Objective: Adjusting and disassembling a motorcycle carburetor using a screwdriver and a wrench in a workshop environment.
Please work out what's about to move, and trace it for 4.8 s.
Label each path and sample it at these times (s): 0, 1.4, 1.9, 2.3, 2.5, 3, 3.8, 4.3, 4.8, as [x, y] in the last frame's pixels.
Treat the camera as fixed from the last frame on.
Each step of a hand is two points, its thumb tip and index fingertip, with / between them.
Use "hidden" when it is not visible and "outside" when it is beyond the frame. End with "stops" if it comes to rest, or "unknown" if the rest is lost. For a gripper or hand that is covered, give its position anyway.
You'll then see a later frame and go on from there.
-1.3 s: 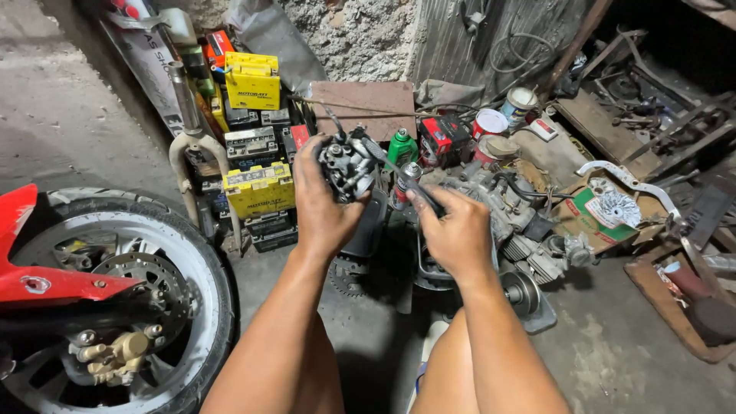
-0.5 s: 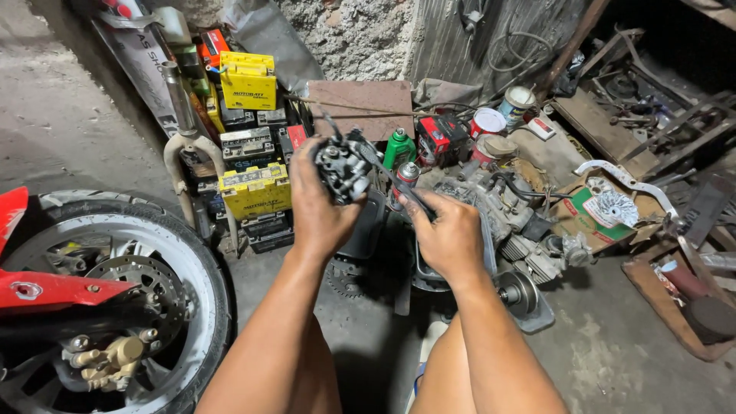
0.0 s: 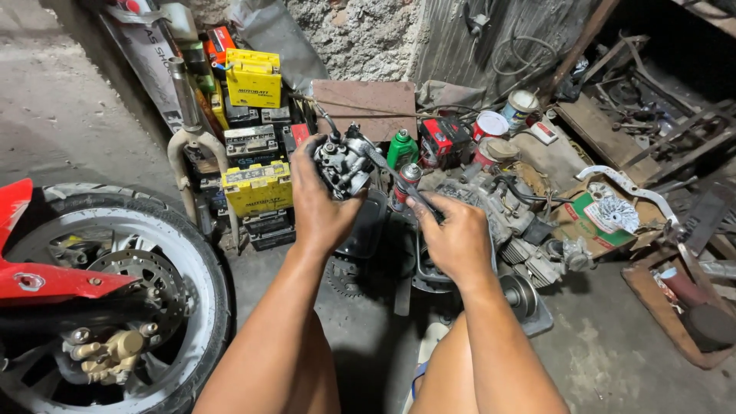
metal carburetor: [343, 164] [358, 168] [357, 174] [348, 167] [347, 172] [346, 172] [336, 167] [346, 167] [386, 193]
wire brush with black and green handle: [398, 177] [425, 163] [420, 157] [406, 170] [394, 184] [386, 185] [407, 176] [429, 171] [411, 160]
left hand: [359, 190]/[313, 136] [373, 197]/[330, 140] [392, 194]/[331, 145] [341, 158]/[346, 162] [335, 147]/[349, 158] [320, 148]/[352, 154] [300, 148]/[341, 149] [313, 148]/[353, 153] [368, 163]/[395, 185]
right hand: [418, 205]/[418, 198] [424, 184]/[421, 184] [414, 182]/[417, 181] [413, 181]/[407, 187] [401, 193]/[400, 190] [398, 198]/[395, 193] [419, 189]/[419, 187] [434, 185]/[434, 187] [414, 185]/[418, 177]

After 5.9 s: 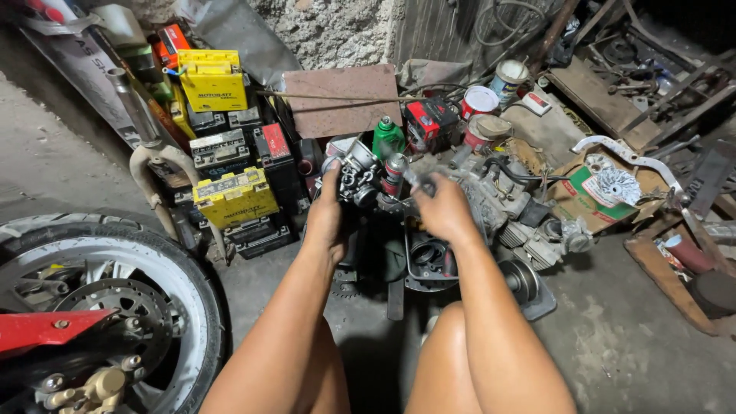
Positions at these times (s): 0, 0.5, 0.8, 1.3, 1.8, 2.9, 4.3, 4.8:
metal carburetor: [355, 175] [318, 173] [310, 171] [317, 174] [335, 177] [320, 169] [316, 176] [315, 174]
wire brush with black and green handle: [405, 173] [378, 230] [381, 219] [387, 212] [395, 179] [378, 180] [369, 228] [369, 222]
left hand: [344, 155]/[359, 178] [292, 160]/[321, 183] [279, 158]/[314, 183] [292, 165]/[317, 189] [323, 161]/[326, 182] [298, 162]/[316, 185] [285, 157]/[318, 183] [283, 157]/[317, 182]
right hand: [413, 193]/[418, 188] [383, 231]/[392, 230] [390, 224]/[402, 225] [410, 222]/[418, 222] [415, 199]/[413, 204] [396, 198]/[393, 197] [378, 234]/[382, 226] [376, 225]/[380, 226]

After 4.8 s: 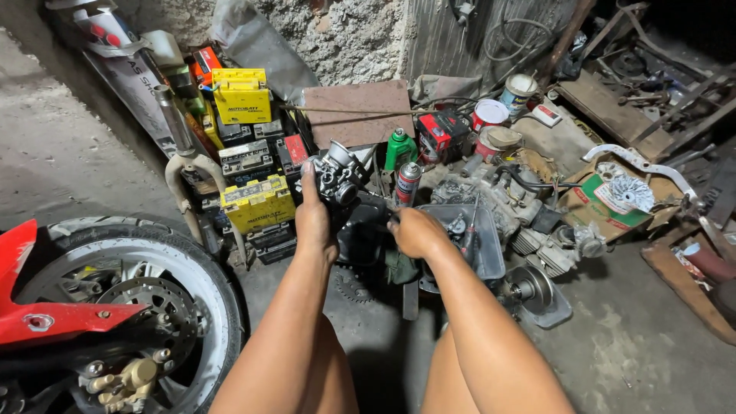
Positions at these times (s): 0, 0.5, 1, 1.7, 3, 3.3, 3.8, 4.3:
metal carburetor: [337, 175] [337, 175] [334, 180] [328, 175] [333, 179] [347, 178] [353, 176] [345, 173]
wire brush with black and green handle: [385, 223] [389, 207] [396, 212] [394, 217] [392, 193] stops
left hand: [309, 157]/[338, 183] [309, 159]/[338, 185] [305, 158]/[338, 186] [297, 159]/[330, 183] [305, 159]/[331, 181] [332, 170]/[311, 187] [339, 168]/[318, 187] [324, 167]/[315, 193]
right hand: [392, 226]/[396, 227] [405, 220]/[408, 210] [410, 229]/[416, 209] [411, 220]/[412, 216] [407, 203]/[404, 209] [403, 203]/[401, 203] [405, 204]/[404, 200] [407, 201]/[406, 199]

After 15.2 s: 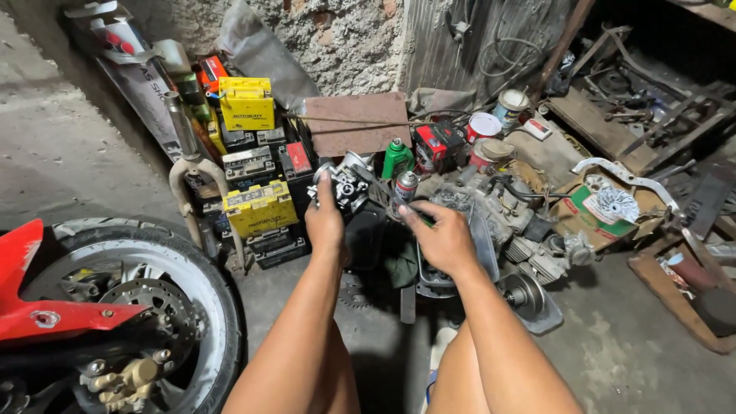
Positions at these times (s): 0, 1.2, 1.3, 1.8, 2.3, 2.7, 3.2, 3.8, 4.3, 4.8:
metal carburetor: [344, 184] [352, 184] [354, 185] [361, 187] [350, 185] [354, 186] [360, 184] [345, 182] [354, 186] [360, 182]
left hand: [328, 173]/[327, 201] [338, 177]/[327, 198] [339, 174]/[329, 196] [348, 176]/[332, 192] [340, 171]/[331, 195] [351, 164]/[342, 184] [345, 174]/[330, 192] [330, 175]/[316, 198] [340, 170]/[348, 193] [345, 173]/[330, 192]

